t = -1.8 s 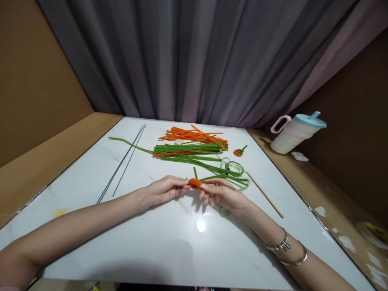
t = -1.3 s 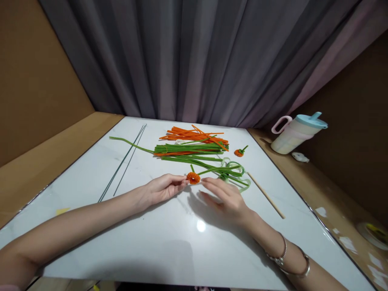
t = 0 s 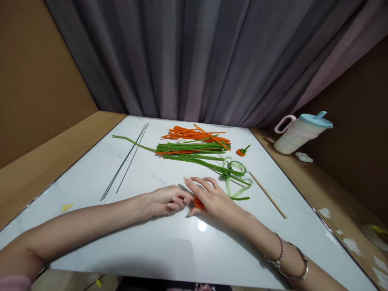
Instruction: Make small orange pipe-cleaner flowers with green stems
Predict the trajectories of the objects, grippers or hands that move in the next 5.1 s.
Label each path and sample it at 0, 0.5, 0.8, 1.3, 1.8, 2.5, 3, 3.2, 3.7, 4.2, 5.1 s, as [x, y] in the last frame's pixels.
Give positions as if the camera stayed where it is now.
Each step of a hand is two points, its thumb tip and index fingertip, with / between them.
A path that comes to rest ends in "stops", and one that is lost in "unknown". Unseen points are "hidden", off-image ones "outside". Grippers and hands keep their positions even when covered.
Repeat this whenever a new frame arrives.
orange pipe-cleaner flower with long green stem: [198, 204] [197, 204] [198, 204] [202, 199] [201, 196] [200, 198] [201, 196] [200, 194] [199, 190] [199, 192] [195, 186]
left hand: [190, 202]/[186, 195] [191, 204]/[187, 197] [193, 200]/[187, 199] [200, 191]/[196, 199] [200, 196]/[200, 198] [203, 200]/[197, 202] [201, 197]/[197, 200] [201, 194]/[197, 198] [199, 191]/[197, 196] [199, 192]/[197, 196] [196, 188]/[198, 192]
right hand: [188, 214]/[184, 181] [189, 213]/[182, 185] [189, 211]/[183, 184] [191, 204]/[187, 176] [198, 206]/[191, 185] [200, 204]/[193, 193] [201, 204]/[195, 191] [203, 201]/[196, 189] [204, 198]/[198, 186] [202, 200]/[194, 185] [203, 189]/[199, 179]

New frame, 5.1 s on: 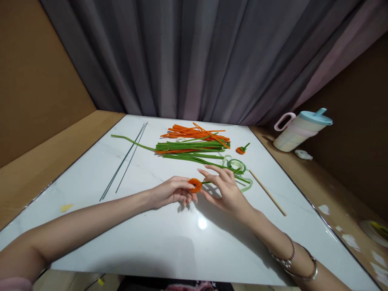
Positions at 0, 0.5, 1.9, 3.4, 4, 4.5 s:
orange pipe-cleaner flower with long green stem: [195, 185] [194, 185] [195, 186] [194, 190] [195, 190] [200, 193]
left hand: [196, 186]/[198, 191] [196, 186]/[199, 190] [197, 187]/[198, 191] [200, 183]/[195, 191] [201, 198]/[201, 195] [203, 196]/[196, 196]
right hand: [203, 188]/[199, 177] [204, 187]/[197, 184] [204, 188]/[198, 184] [207, 191]/[197, 195] [203, 196]/[190, 180] [200, 197]/[195, 195]

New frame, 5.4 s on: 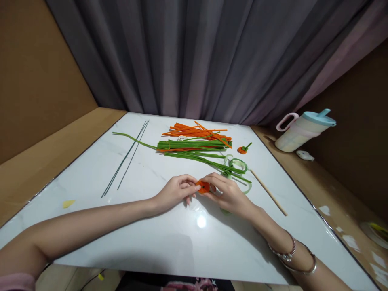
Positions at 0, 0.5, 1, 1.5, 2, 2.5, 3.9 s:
orange pipe-cleaner flower with long green stem: [203, 188] [204, 187] [203, 185] [201, 184] [203, 189] [203, 191] [190, 168]
left hand: [202, 187]/[199, 187] [198, 189]/[202, 186] [198, 184]/[197, 179] [196, 181]/[199, 180] [193, 185]/[198, 183] [195, 187]/[199, 187] [197, 159]/[200, 167]
right hand: [203, 191]/[200, 185] [203, 191]/[198, 182] [203, 190]/[196, 178] [207, 188]/[198, 177] [206, 193]/[198, 182] [204, 196]/[199, 185] [200, 168]/[203, 173]

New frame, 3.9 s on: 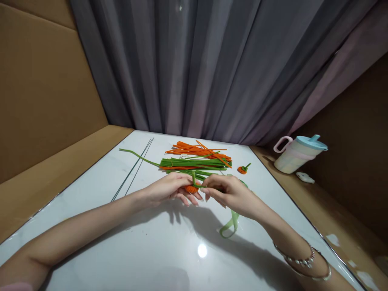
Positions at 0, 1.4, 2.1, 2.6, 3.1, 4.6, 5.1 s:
orange pipe-cleaner flower with long green stem: [192, 188] [195, 188] [194, 188] [192, 193] [192, 195] [193, 196] [195, 196]
left hand: [198, 180]/[201, 188] [203, 194]/[204, 197] [204, 183]/[199, 192] [198, 188]/[193, 193] [199, 189]/[194, 196] [200, 193]/[200, 193] [200, 191]/[200, 194]
right hand: [201, 189]/[204, 194] [199, 185]/[201, 190] [209, 194]/[207, 200] [215, 204]/[222, 212] [230, 204]/[225, 213] [268, 203]/[265, 199] [239, 199]/[234, 197]

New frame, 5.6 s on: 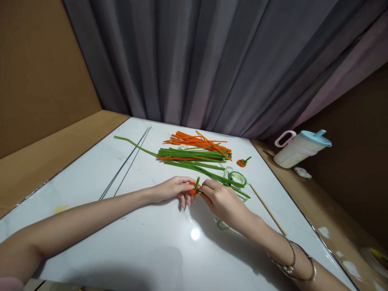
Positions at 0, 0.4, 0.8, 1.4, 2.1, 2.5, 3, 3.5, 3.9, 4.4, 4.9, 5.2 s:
left hand: [198, 187]/[199, 192] [198, 187]/[196, 188] [200, 188]/[196, 190] [200, 188]/[194, 192] [198, 190]/[193, 194] [199, 187]/[194, 189] [198, 184]/[195, 186] [198, 185]/[194, 178] [198, 186]/[193, 182] [198, 185]/[193, 183] [199, 188]/[193, 178] [197, 184]/[192, 175]
right hand: [203, 192]/[202, 197] [204, 191]/[200, 194] [203, 192]/[198, 196] [208, 192]/[197, 198] [200, 196]/[200, 200] [200, 188]/[205, 190] [201, 187]/[197, 191] [204, 189]/[196, 194] [206, 188]/[195, 194] [201, 187]/[194, 185] [206, 184]/[196, 189] [205, 184]/[197, 189]

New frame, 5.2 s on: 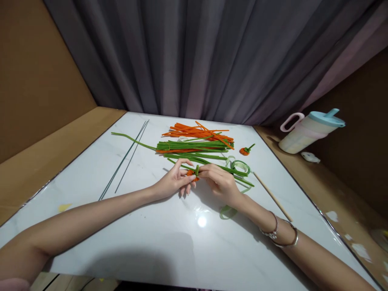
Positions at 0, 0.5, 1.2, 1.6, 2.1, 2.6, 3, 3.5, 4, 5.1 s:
orange pipe-cleaner flower with long green stem: [192, 175] [194, 176] [194, 173] [203, 166] [194, 179] [194, 185] stops
left hand: [198, 176]/[192, 167] [198, 175]/[192, 172] [192, 168]/[185, 148] [178, 155]/[183, 146] [190, 167]/[202, 175] [192, 179]/[201, 181] [193, 181]/[201, 184] [195, 183]/[202, 181] [195, 183]/[202, 185] [191, 186]/[198, 186]
right hand: [206, 175]/[198, 181] [205, 176]/[199, 175] [202, 173]/[198, 170] [209, 160]/[208, 157] [202, 171]/[199, 167] [198, 178]/[195, 177] [200, 178]/[196, 179] [193, 178]/[196, 184] [203, 182]/[199, 182] [199, 180]/[197, 185]

